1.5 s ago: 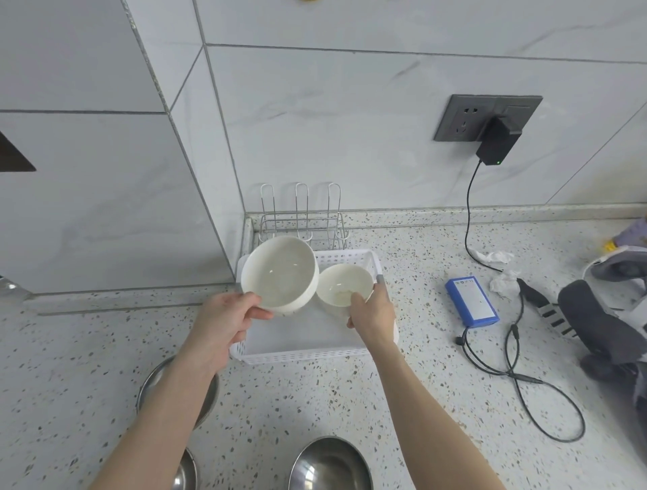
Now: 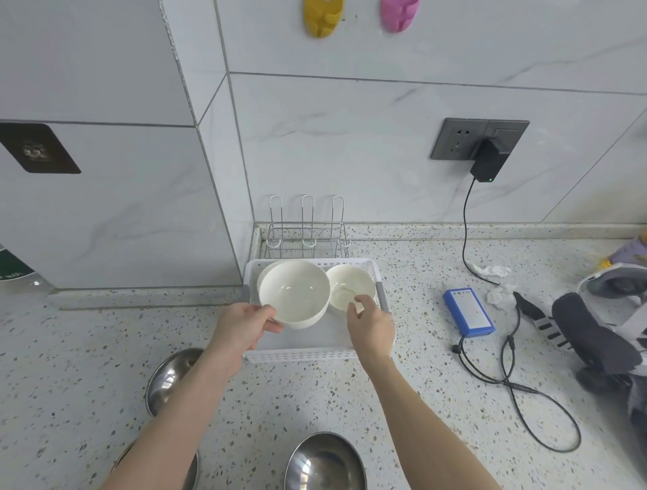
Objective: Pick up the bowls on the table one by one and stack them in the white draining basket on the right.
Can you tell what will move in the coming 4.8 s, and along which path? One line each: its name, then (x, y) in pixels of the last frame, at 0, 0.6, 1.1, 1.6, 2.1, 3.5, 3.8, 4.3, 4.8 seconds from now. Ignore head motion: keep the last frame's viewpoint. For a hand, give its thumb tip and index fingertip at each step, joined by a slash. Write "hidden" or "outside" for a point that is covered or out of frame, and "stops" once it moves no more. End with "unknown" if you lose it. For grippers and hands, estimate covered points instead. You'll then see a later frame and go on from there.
white ceramic bowl: (294, 293) (348, 284) (351, 281) stops
white ceramic bowl: (350, 287) (348, 298) (347, 308) stops
stainless steel bowl: (325, 468) (325, 468) (325, 468) (325, 468) (325, 468) (346, 460) (363, 437) (425, 373) (400, 334)
stainless steel bowl: (188, 471) (188, 471) (188, 471) (188, 471) (188, 471) (190, 460) (200, 457) (262, 387) (268, 359)
left hand: (269, 312)/(275, 316) (325, 288)/(320, 287) (334, 286)/(332, 270) (334, 294)/(329, 271) (270, 340)/(272, 340) outside outside (237, 436)/(240, 417) (253, 402)/(253, 389)
right hand: (354, 303)/(355, 298) (374, 299)/(370, 289) (373, 292)/(372, 293) (369, 296)/(369, 290) (366, 347)/(366, 329) outside outside/(379, 481) (450, 419)/(464, 391) (442, 349)/(427, 346)

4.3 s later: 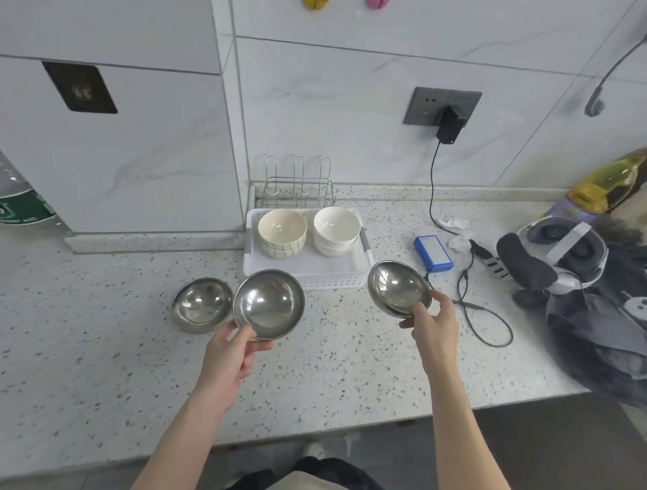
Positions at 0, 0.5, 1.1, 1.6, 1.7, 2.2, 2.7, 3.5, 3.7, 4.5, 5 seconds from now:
stainless steel bowl: (398, 289) (379, 261) (345, 251) (341, 249) (341, 252) (340, 261) (338, 262) hidden hidden (333, 255) (333, 255)
stainless steel bowl: (269, 304) (275, 281) (255, 269) (257, 267) (260, 261) (264, 253) (267, 254) (279, 241) (280, 247) (290, 246) (289, 244)
left hand: (257, 325)/(257, 314) (267, 303)/(265, 296) (244, 286)/(248, 284) (245, 287)/(248, 284) (248, 279)/(248, 277) (251, 272)/(249, 268) (254, 271)/(251, 266) (260, 253)/(265, 261) (260, 242)/(263, 260) (277, 230)/(271, 241) (282, 237)/(279, 238)
right hand: (417, 306)/(427, 289) (411, 258)/(401, 260) (366, 232)/(360, 240) (364, 228)/(360, 237) (361, 230)/(360, 239) (357, 244)/(355, 253) (359, 250)/(364, 258) (298, 245)/(298, 239) (298, 240)/(305, 242) (302, 230)/(311, 242) (298, 233)/(312, 241)

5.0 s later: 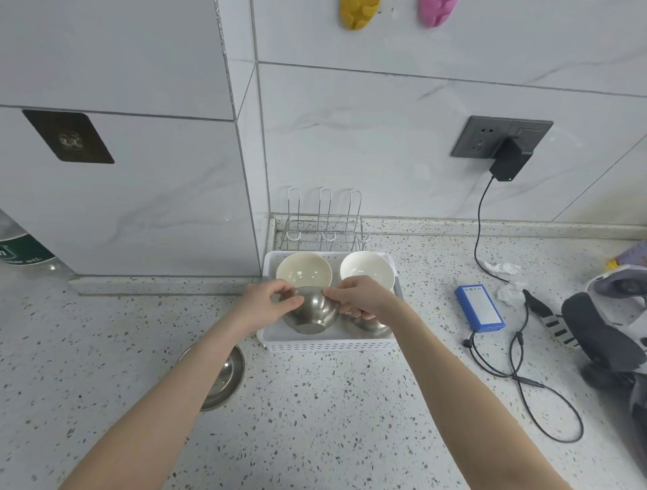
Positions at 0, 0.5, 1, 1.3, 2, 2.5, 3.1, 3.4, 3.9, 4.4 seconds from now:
stainless steel bowl: (310, 309) (311, 318) (308, 322) stops
stainless steel bowl: (220, 378) (220, 378) (220, 378) (220, 378) (213, 377) (237, 340) (293, 301) (309, 282) (310, 286) (306, 292)
left hand: (303, 298)/(299, 298) (302, 321)/(296, 313) (298, 326)/(289, 314) (263, 315)/(262, 300) (190, 391)/(191, 381) (216, 357)/(226, 361) (264, 300)/(274, 311) (277, 263)/(276, 274) (288, 263)/(290, 285) (294, 287)/(287, 289)
right hand: (322, 292)/(338, 302) (319, 309)/(331, 310) (324, 322)/(321, 314) (330, 309)/(326, 293) (266, 390)/(262, 371) (257, 371)/(268, 315) (304, 318)/(314, 273) (313, 299)/(331, 265) (318, 281)/(333, 272) (313, 299)/(330, 284)

